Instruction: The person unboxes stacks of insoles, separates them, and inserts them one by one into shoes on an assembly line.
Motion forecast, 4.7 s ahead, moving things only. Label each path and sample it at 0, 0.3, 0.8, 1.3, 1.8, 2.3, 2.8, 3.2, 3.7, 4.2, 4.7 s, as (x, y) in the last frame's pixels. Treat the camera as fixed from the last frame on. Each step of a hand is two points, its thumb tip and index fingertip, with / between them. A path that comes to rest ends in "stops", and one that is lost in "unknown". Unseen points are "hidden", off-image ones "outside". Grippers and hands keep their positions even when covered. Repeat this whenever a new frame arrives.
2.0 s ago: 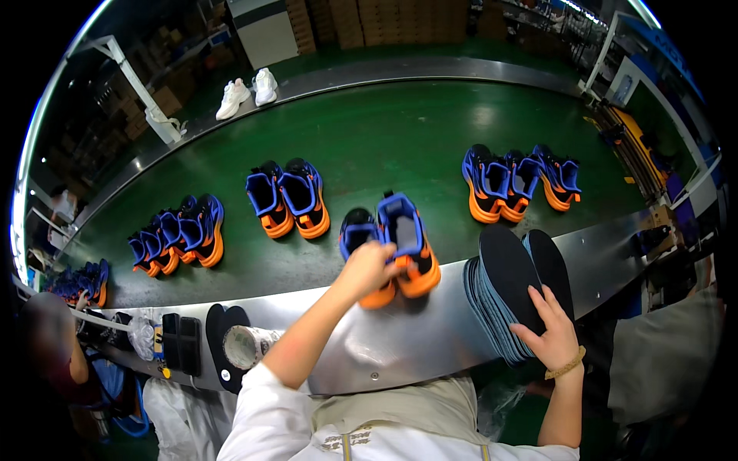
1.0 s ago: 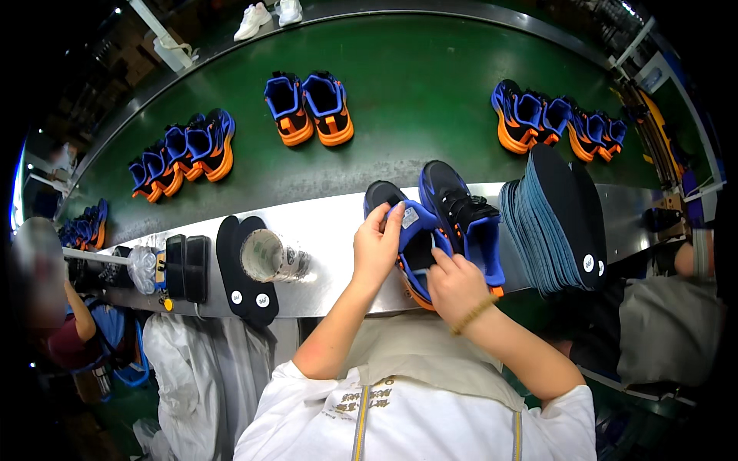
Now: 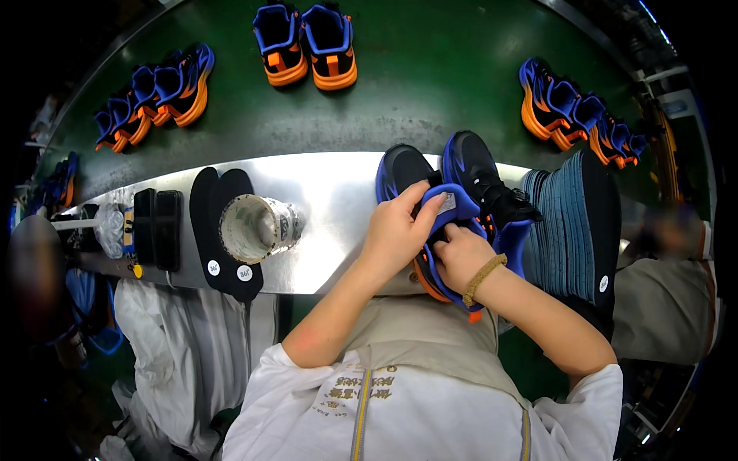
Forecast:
black, blue and orange sneaker: (424, 221) (423, 224) (425, 227) (429, 227) (417, 233) (406, 227) (432, 236) (402, 217) stops
black, blue and orange sneaker: (489, 198) (489, 198) (489, 198) (489, 198) (489, 198) (489, 198) (489, 198) (489, 198) (501, 215) (509, 220) (509, 220)
black insole with blue underside: (439, 242) (437, 246) (445, 253) (454, 261) (442, 257) (448, 257) (454, 257) (440, 248) (423, 237) stops
black insole with blue underside: (630, 226) (630, 226) (630, 226) (630, 226) (630, 226) (630, 226) (635, 239) (680, 320) (560, 273) (565, 248) (548, 231)
left hand: (438, 200)/(432, 198) (440, 198)/(433, 197) (445, 199)/(440, 196) (453, 221)/(457, 188) (424, 219)/(430, 187) (432, 293)/(431, 291) (448, 237)/(466, 209) (489, 234)/(527, 193) (526, 177)/(512, 185) (534, 185)/(521, 185) (533, 189)/(521, 195)
right hand: (438, 259)/(440, 253) (438, 265)/(440, 258) (438, 267)/(436, 258) (451, 310)/(452, 283) (469, 322)/(474, 305) (616, 254)/(619, 239) (613, 263)/(627, 244) (639, 318)/(636, 317) (533, 259)/(532, 258) (532, 277)/(540, 273) (517, 257)/(519, 254)

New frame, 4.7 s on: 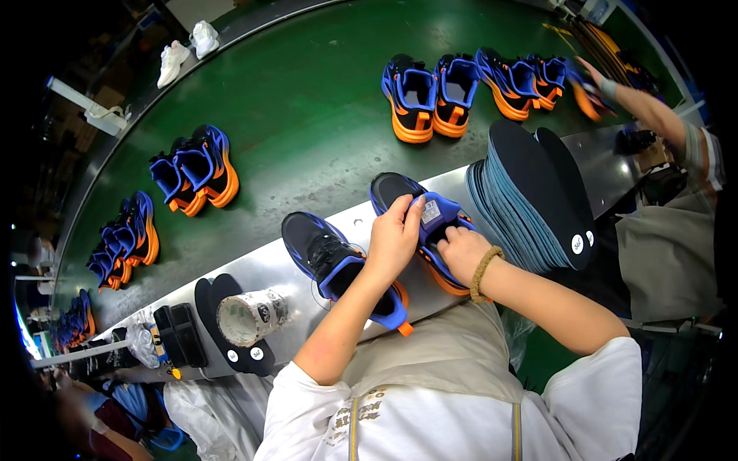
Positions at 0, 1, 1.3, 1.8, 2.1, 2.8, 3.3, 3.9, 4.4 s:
black, blue and orange sneaker: (427, 228) (440, 236) (441, 233) (438, 245) (426, 251) (429, 245) (429, 236) (443, 235) (440, 240)
black insole with blue underside: (439, 237) (450, 245) (463, 246) (462, 243) (467, 270) hidden hidden hidden hidden
left hand: (421, 202)/(418, 210) (433, 206)/(427, 197) (443, 223)/(446, 206) (442, 230)/(442, 217) (496, 267)/(509, 253) (465, 258)/(466, 248) (472, 229)/(481, 217) (485, 267)/(488, 256) (470, 268)/(471, 261)
right hand: (444, 257)/(447, 253) (463, 278)/(459, 264) (474, 294)/(477, 277) (489, 315)/(492, 298) (487, 319)/(494, 297) (490, 306)/(499, 290) (492, 307)/(503, 291) (500, 306)/(506, 289) (495, 294)/(504, 280)

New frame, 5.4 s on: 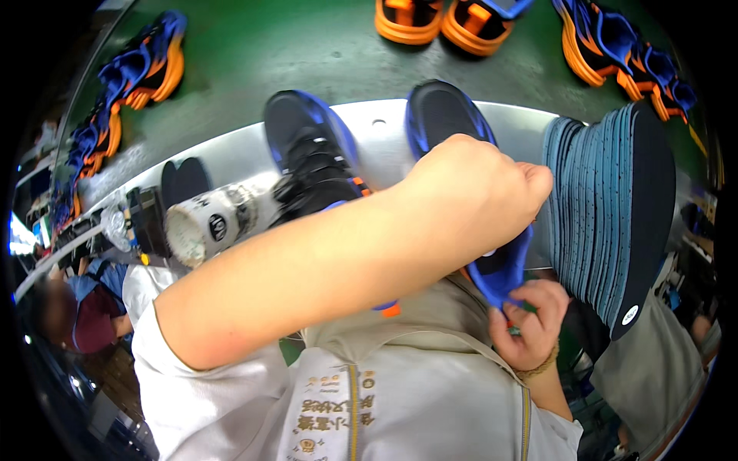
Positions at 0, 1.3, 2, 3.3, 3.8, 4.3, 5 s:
black, blue and orange sneaker: (467, 184) outside outside stops
black, blue and orange sneaker: (408, 18) (408, 18) outside (452, 169) (454, 167) (460, 156) (464, 146)
black, blue and orange sneaker: (481, 23) (481, 23) outside (551, 165) stops
black insole with blue underside: (652, 213) (652, 213) (639, 201) (482, 201) (473, 186) (472, 155) (475, 156)
left hand: (499, 208)/(503, 180) (213, 192)/(195, 186) (458, 27)/(470, 0) (456, 108)/(432, 141) (465, 153)/(451, 142) (466, 135)/(450, 146) (479, 138)/(465, 135)
right hand: (497, 311)/(509, 308) outside (609, 249)/(638, 231) (505, 253)/(510, 245) (482, 240)/(490, 213) (468, 186)/(468, 175) (484, 199)/(487, 180)

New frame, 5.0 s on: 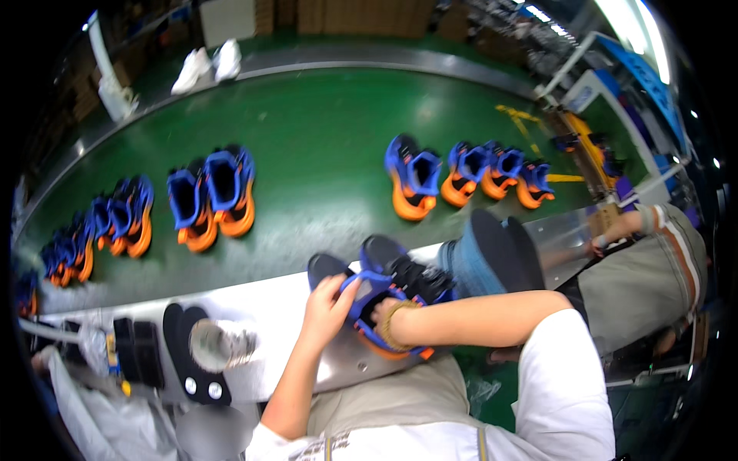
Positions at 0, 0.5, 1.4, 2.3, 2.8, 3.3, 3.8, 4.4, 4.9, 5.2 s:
black, blue and orange sneaker: (360, 303) (358, 300) (338, 314) (342, 314) (363, 303) stops
black, blue and orange sneaker: (406, 274) (406, 274) (406, 274) (406, 274) (406, 274) (445, 288) (445, 290) (450, 285) (451, 293) (452, 294)
black insole with blue underside: (372, 311) (391, 327) (342, 324) (345, 320) (356, 315) stops
black insole with blue underside: (525, 251) (525, 251) (525, 251) (553, 284) (522, 316) (524, 331) (458, 299) (452, 301) (456, 308) hidden
left hand: (358, 286)/(351, 288) (370, 300)/(367, 282) (315, 297)/(313, 288) (323, 288)/(315, 274) (330, 261)/(331, 260) (446, 250)/(429, 249) (455, 257)/(440, 268) (457, 258)/(448, 269) (464, 269)/(452, 277) (469, 268)/(456, 275)
right hand: (387, 338)/(386, 325) (396, 361)/(392, 342) (462, 348)/(460, 323) (541, 337)/(551, 301) (537, 345)/(525, 349) (530, 324)/(526, 326) (467, 319)/(472, 311) (461, 307)/(463, 304) (466, 318)/(469, 314) (468, 328)/(466, 320)

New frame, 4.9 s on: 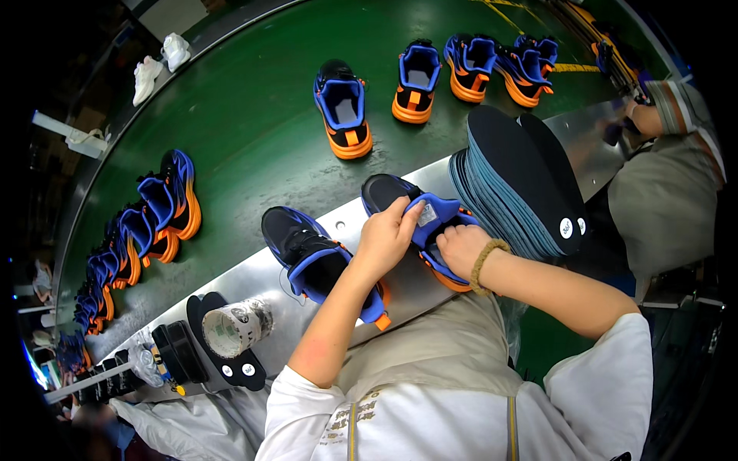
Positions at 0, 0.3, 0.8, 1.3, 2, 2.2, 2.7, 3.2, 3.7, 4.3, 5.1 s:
black, blue and orange sneaker: (317, 263) (317, 263) (317, 263) (317, 263) (317, 263) (317, 263) (317, 263) (317, 263) (317, 263) (317, 263) (331, 275)
black, blue and orange sneaker: (421, 228) (424, 228) (438, 229) (431, 218) (441, 231) (439, 235) (445, 241) (438, 220) (454, 228) (453, 235) (344, 208)
black insole with blue underside: (432, 242) hidden hidden hidden (469, 233) (467, 228) (478, 226) (485, 231) (492, 235) (485, 228) hidden
left hand: (420, 207)/(409, 216) (424, 205)/(414, 212) (448, 205)/(438, 197) (478, 234)/(471, 202) (448, 210)/(434, 192) (443, 223)/(443, 199) (446, 223)/(443, 213) (452, 222)/(445, 199) (458, 211)/(449, 198) (413, 223)/(400, 234) (260, 299)/(250, 294)
right hand: (445, 254)/(449, 248) (453, 262)/(453, 250) (431, 247)/(428, 242) (428, 241)/(425, 233) (483, 302)/(494, 270) (478, 291)/(482, 270) (503, 299)/(510, 289) (474, 286)/(463, 244) (492, 299)/(490, 260) (502, 277)/(505, 250) (358, 247)/(361, 229)

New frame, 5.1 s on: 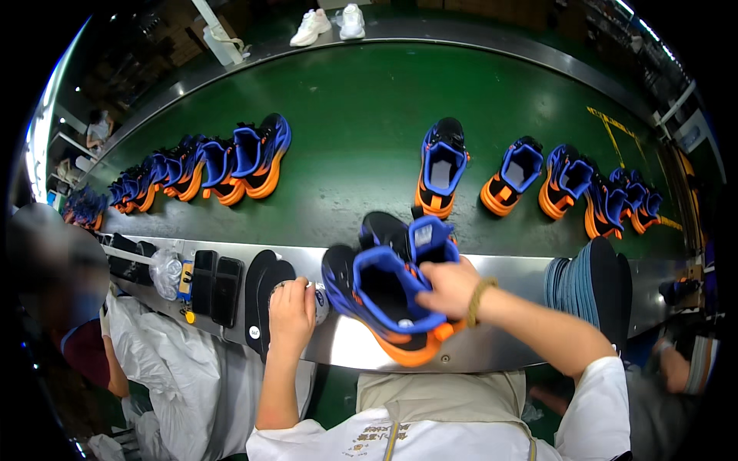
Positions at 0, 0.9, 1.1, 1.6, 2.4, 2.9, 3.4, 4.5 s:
black, blue and orange sneaker: (381, 302) (333, 176) (333, 179) (326, 175) stops
black, blue and orange sneaker: (417, 251) (384, 160) (384, 160) (379, 163) (371, 160) stops
black, blue and orange sneaker: (442, 167) (442, 167) (442, 167) (442, 167) (473, 173) (495, 303) (494, 312) (497, 306)
black, blue and orange sneaker: (512, 176) (512, 176) (512, 176) (512, 176) (519, 180) (537, 281) stops
black insole with blue underside: (605, 294) (605, 294) (605, 294) (605, 294) (631, 288) (664, 304) (546, 349) (516, 319)
left hand: (312, 290)/(306, 281) (320, 138)/(318, 134) (320, 144)/(321, 132) (368, 136)/(371, 125) (488, 198)/(495, 186) (535, 352)/(539, 326) (500, 275)/(494, 276) (511, 284)/(499, 298)
right hand: (418, 294)/(427, 281) (626, 315)/(637, 295) (614, 323)/(625, 304) (610, 325)/(624, 303) (600, 320)/(626, 295) (635, 330)/(649, 316) (543, 367)/(550, 367) (508, 337)/(507, 332)

